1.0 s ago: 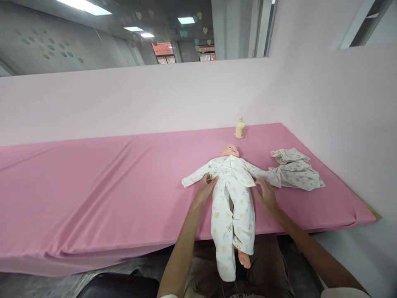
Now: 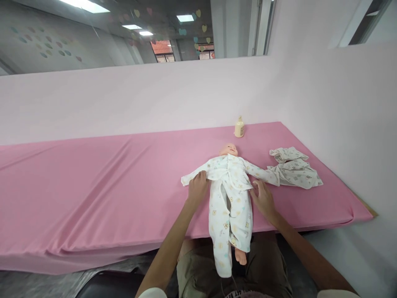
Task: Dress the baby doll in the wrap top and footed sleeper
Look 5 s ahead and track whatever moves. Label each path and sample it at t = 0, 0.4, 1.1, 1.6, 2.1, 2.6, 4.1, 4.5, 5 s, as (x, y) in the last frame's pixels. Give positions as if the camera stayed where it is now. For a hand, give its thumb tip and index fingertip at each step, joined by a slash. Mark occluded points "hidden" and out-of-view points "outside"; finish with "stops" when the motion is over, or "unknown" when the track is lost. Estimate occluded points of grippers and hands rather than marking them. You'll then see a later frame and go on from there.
left hand: (204, 180)/(207, 178) (218, 184)/(221, 187) (218, 197)/(218, 193) (229, 183)/(228, 191) (225, 164)/(227, 162) (225, 161)/(228, 161) (226, 168)/(228, 170) (225, 164)/(227, 165) (222, 168)/(222, 170)
right hand: (252, 189)/(251, 186) (241, 183)/(237, 186) (236, 200)/(238, 200) (227, 161)/(230, 162) (231, 158)/(230, 158) (231, 156)/(231, 161) (230, 165)/(231, 168) (235, 164)/(234, 169) (235, 177)/(232, 177)

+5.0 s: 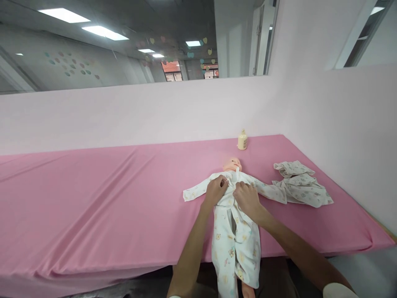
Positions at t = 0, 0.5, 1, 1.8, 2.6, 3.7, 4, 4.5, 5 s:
white patterned baby wrap top: (232, 188) (234, 187) (247, 182) (246, 184) (242, 183) (249, 186) (249, 186) (257, 187) (259, 187)
left hand: (227, 182)/(227, 184) (232, 191)/(235, 193) (196, 176)/(197, 178) (202, 173)/(200, 181) (191, 186)/(189, 191) (187, 189)/(186, 192) (186, 189)/(186, 194) (227, 174)/(230, 175) (246, 183)/(248, 184)
right hand: (241, 192)/(237, 192) (239, 189)/(240, 194) (270, 178)/(270, 183) (215, 184)/(213, 182) (215, 185)/(209, 181) (203, 189)/(199, 181) (207, 191)/(201, 183) (277, 187)/(279, 191) (278, 186)/(279, 190)

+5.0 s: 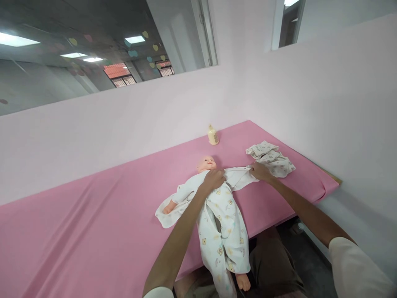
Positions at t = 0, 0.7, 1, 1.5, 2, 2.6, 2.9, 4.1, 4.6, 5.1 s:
white patterned baby wrap top: (236, 177) (239, 175) (241, 177) (244, 178) (243, 182) (243, 182) (244, 182) (244, 184) stops
left hand: (222, 178)/(225, 178) (225, 177)/(225, 177) (231, 179)/(233, 174) (227, 177)/(228, 172) (234, 179)/(235, 173) (235, 179)/(239, 175) (236, 182)/(237, 176) (239, 176)/(239, 170) (239, 179)/(240, 173) (218, 185)/(218, 178)
right hand: (252, 170)/(254, 173) (254, 167)/(255, 166) (244, 168)/(247, 170) (262, 166)/(263, 169) (239, 176)/(242, 173) (251, 172)/(251, 177) (253, 174)/(253, 177) (248, 168)/(246, 168) stops

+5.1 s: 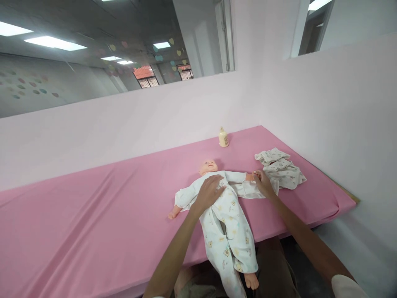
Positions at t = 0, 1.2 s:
white patterned baby wrap top: (247, 190) (257, 189)
left hand: (224, 186)/(224, 179) (202, 193)/(202, 193)
right hand: (254, 174)/(254, 174) (224, 187)/(226, 181)

